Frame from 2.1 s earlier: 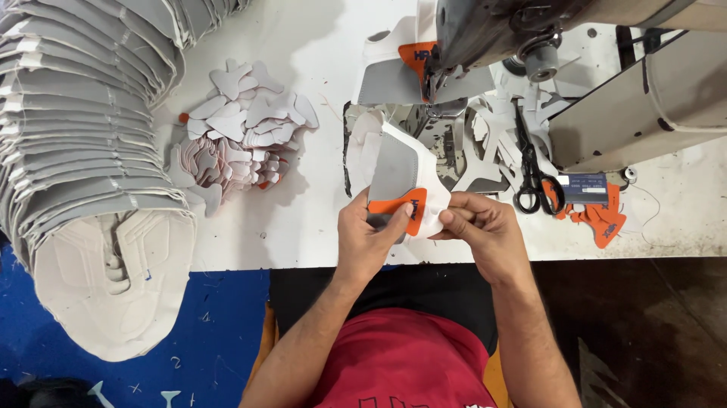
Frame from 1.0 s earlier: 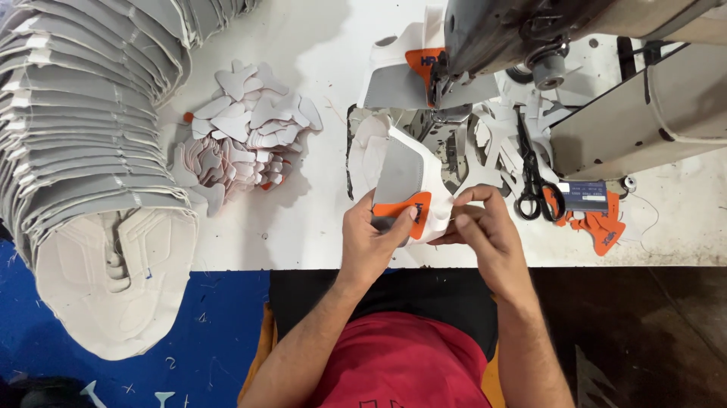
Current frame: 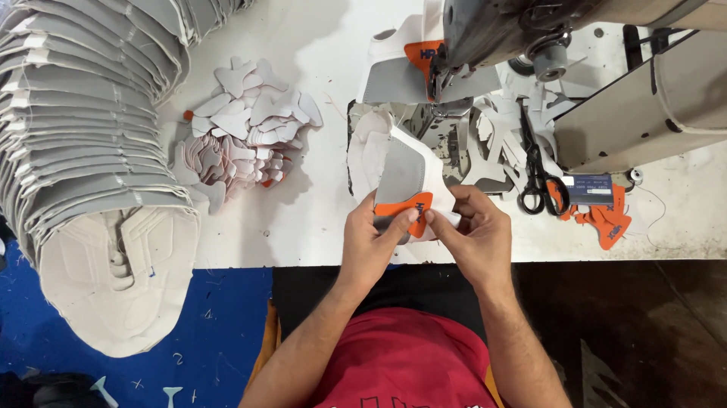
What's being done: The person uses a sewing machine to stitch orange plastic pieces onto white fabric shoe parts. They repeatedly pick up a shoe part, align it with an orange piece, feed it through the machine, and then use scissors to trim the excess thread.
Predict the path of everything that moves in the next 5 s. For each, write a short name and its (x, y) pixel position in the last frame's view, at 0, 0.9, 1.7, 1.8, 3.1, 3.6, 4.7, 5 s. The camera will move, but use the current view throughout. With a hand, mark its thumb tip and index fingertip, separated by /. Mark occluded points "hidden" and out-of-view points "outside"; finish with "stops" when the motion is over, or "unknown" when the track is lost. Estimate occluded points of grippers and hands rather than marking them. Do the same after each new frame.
grey and white shoe upper: (403, 176) (458, 263) (438, 161) (441, 156) (438, 145) (430, 136) (414, 118) (413, 117)
orange HRX patch: (412, 210) (443, 271) (431, 158) (434, 152) (429, 143) (422, 124) (413, 100) (410, 99)
left hand: (414, 211)/(412, 198) (437, 276)/(426, 238) (433, 159)/(414, 117) (436, 154)/(416, 110) (418, 146)/(406, 100) (415, 115)/(427, 63) (402, 105)/(410, 64) (404, 106)/(400, 62)
right hand: (429, 213)/(442, 194) (499, 292)/(452, 250) (504, 169)/(445, 136) (506, 171)/(450, 136) (493, 174)/(453, 146) (472, 175)/(448, 134) (476, 138)/(460, 117) (477, 134)/(459, 114)

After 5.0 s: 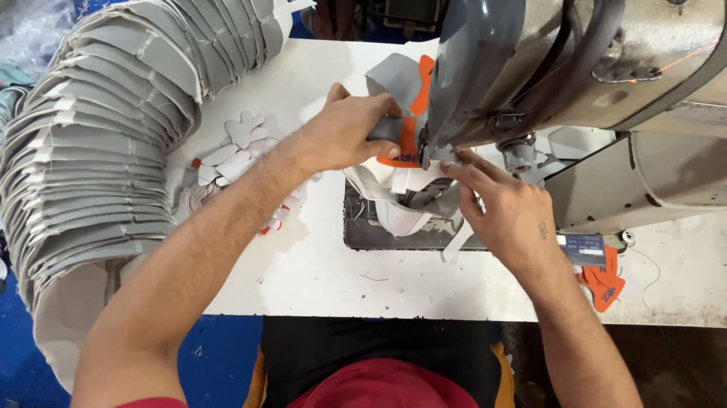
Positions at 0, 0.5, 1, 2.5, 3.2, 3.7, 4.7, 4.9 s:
grey and white shoe upper with orange patch: (398, 76) (398, 76) (363, 113) (368, 141) (344, 162) (304, 188) hidden hidden
grey and white shoe upper: (407, 164) (405, 164) (413, 186) (419, 187) (412, 180) (412, 180) (405, 179) (403, 178)
orange HRX patch: (403, 148) (405, 144) (402, 175) (412, 166) (416, 171) (416, 171) (407, 160) (404, 159)
black scissors: (535, 258) (535, 258) (535, 258) (530, 227) (412, 311) (376, 228) (395, 245) (395, 245)
left hand: (397, 157)/(394, 117) (398, 154)/(397, 114) (401, 189)/(383, 158) (412, 185)/(389, 169) (337, 170)/(316, 151) (316, 201)/(294, 187) (413, 173)/(418, 160) (411, 172)/(416, 159)
right hand: (464, 185)/(447, 167) (453, 194)/(441, 167) (484, 146)/(480, 137) (528, 254)/(548, 242) (409, 348)/(413, 344) (370, 257)/(377, 274) (428, 227)/(427, 204) (431, 228)/(425, 200)

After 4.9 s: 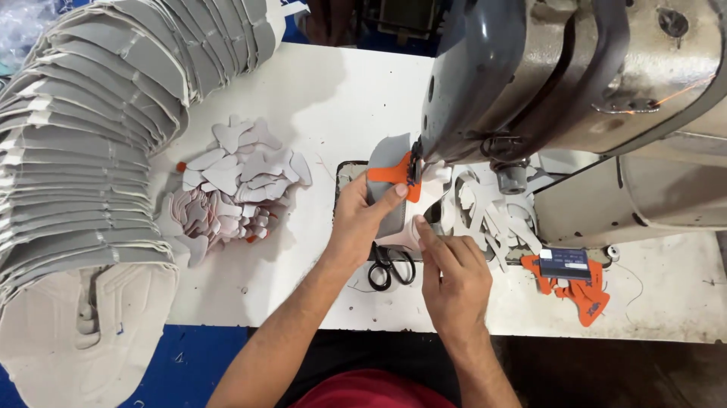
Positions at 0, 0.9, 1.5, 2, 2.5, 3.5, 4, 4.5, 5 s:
grey and white shoe upper: (398, 193) (407, 198) (415, 206) (422, 212) (430, 190) (314, 230) stops
orange HRX patch: (399, 175) (395, 167) (402, 202) (421, 202) (425, 180) (319, 220) stops
grey and white shoe upper: (85, 329) (85, 329) (85, 329) (85, 329) (85, 329) (85, 329) (117, 330) (122, 326) (178, 317)
left hand: (405, 188)/(410, 175) (368, 187)/(356, 162) (383, 238)/(390, 204) (420, 251)/(415, 215) (398, 213)/(405, 194) (300, 248)/(286, 235) (160, 255)/(164, 245) (154, 253)/(143, 230) (214, 297)/(188, 277)
right hand: (425, 245)/(419, 217) (447, 222)/(433, 194) (454, 214)/(437, 202) (466, 187)/(446, 183) (467, 178)/(459, 179) (529, 279)/(517, 257) (168, 293)/(158, 251) (160, 304)/(144, 263) (202, 260)/(164, 245)

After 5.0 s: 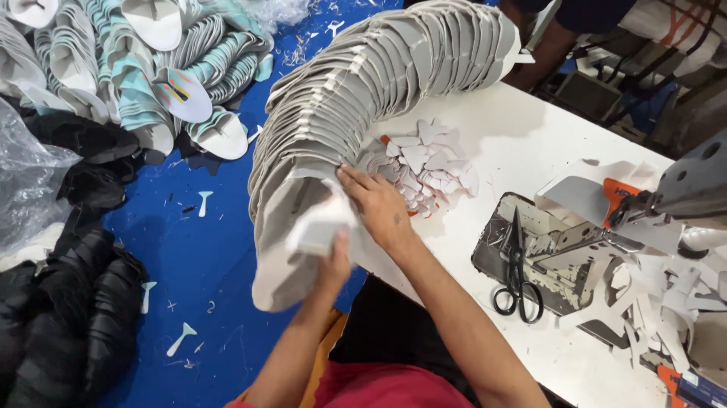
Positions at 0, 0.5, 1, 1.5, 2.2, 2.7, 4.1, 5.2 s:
grey and white shoe upper: (312, 232) (475, 271) (553, 275) (561, 261) (560, 260) (543, 268) (557, 260) (546, 257)
orange HRX patch: hidden hidden hidden hidden hidden hidden (553, 291) (537, 291)
left hand: (344, 231)/(332, 205) (481, 304)/(487, 277) (557, 293)/(548, 254) (571, 309)/(555, 235) (562, 299)/(551, 270) (509, 266)/(508, 247) (548, 293)/(546, 277) (540, 296)/(512, 248)
right hand: (360, 195)/(342, 169) (520, 314)/(525, 326) (610, 332)/(584, 300) (585, 308)/(572, 294) (666, 329)/(583, 298) (567, 310)/(568, 303) (569, 305)/(571, 296) (549, 304)/(559, 296)

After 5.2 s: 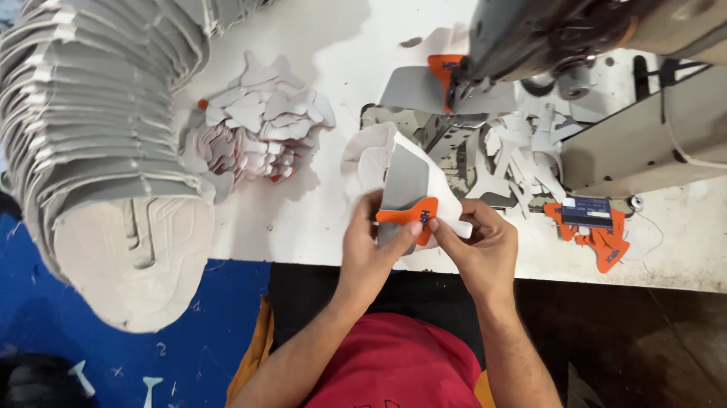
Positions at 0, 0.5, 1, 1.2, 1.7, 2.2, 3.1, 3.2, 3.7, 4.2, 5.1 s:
grey and white shoe upper: (429, 85) (429, 85) (429, 85) (429, 85) (429, 85) (429, 85) (429, 85) (429, 85) (429, 85) (429, 85) (387, 90)
orange HRX patch: (444, 70) (444, 70) (444, 70) (444, 70) (444, 70) (444, 70) (444, 70) (444, 70) (444, 70) (444, 70) (374, 109)
grey and white shoe upper: (403, 184) (422, 231) (464, 198) (460, 163) (450, 145) (459, 143) (450, 119) (448, 116) (443, 112) (430, 117) (439, 150)
orange HRX patch: (416, 216) (421, 284) (448, 213) (446, 169) (441, 146) (445, 145) (437, 112) (437, 110) (437, 96) (429, 94) (432, 136)
left hand: (412, 224)/(373, 186) (420, 277)/(409, 247) (445, 229)/(436, 181) (449, 172)/(435, 120) (442, 145)/(429, 105) (433, 145)/(428, 106) (434, 87)/(463, 56) (435, 84)/(472, 59) (432, 90)/(470, 46) (422, 102)/(426, 60) (437, 151)/(413, 127)
right hand: (435, 222)/(443, 209) (444, 270)/(453, 231) (502, 247)/(468, 194) (496, 201)/(464, 149) (494, 173)/(462, 124) (503, 181)/(478, 148) (468, 165)/(462, 119) (461, 162)/(460, 118) (467, 154)/(463, 113) (498, 136)/(478, 115) (504, 103)/(504, 85)

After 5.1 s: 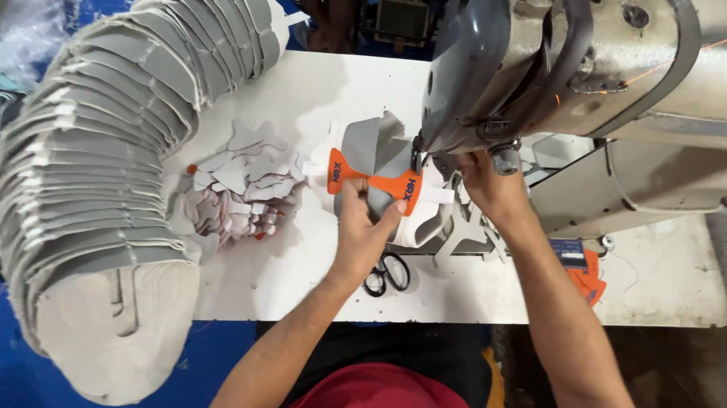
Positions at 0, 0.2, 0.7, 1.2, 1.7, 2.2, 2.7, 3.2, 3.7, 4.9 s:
grey and white shoe upper: (350, 159) (352, 150) (349, 141) (351, 171) (344, 187) (358, 37) (358, 37) hidden hidden hidden
orange HRX patch: (342, 172) (342, 166) (336, 160) (348, 167) (346, 186) (353, 32) hidden hidden hidden hidden
grey and white shoe upper: (407, 202) (406, 195) (395, 184) (409, 191) (409, 191) (416, 189) (406, 187) (404, 181) (407, 189) (419, 204)
orange HRX patch: (401, 188) (400, 184) (396, 169) (413, 174) (413, 174) (410, 168) (406, 167) (398, 151) (399, 155) (415, 196)
black scissors: (385, 270) (385, 270) (385, 270) (386, 276) (376, 247) (373, 294) (408, 307) stops
left hand: (404, 203)/(382, 182) (405, 199)/(384, 179) (397, 185)/(372, 174) (343, 183)/(334, 178) (338, 203)/(326, 190) (378, 184)/(363, 158) (416, 190)/(415, 171) (408, 170)/(403, 161) (377, 169)/(364, 136) (415, 238)/(412, 202)
right hand: (465, 155)/(462, 140) (460, 134)/(458, 132) (435, 250)/(431, 247) (393, 296)/(392, 282) (365, 251)/(376, 244) (383, 293)/(386, 263) (433, 236)/(431, 214) (444, 217)/(434, 189) (444, 210)/(438, 190) (466, 188)/(445, 170)

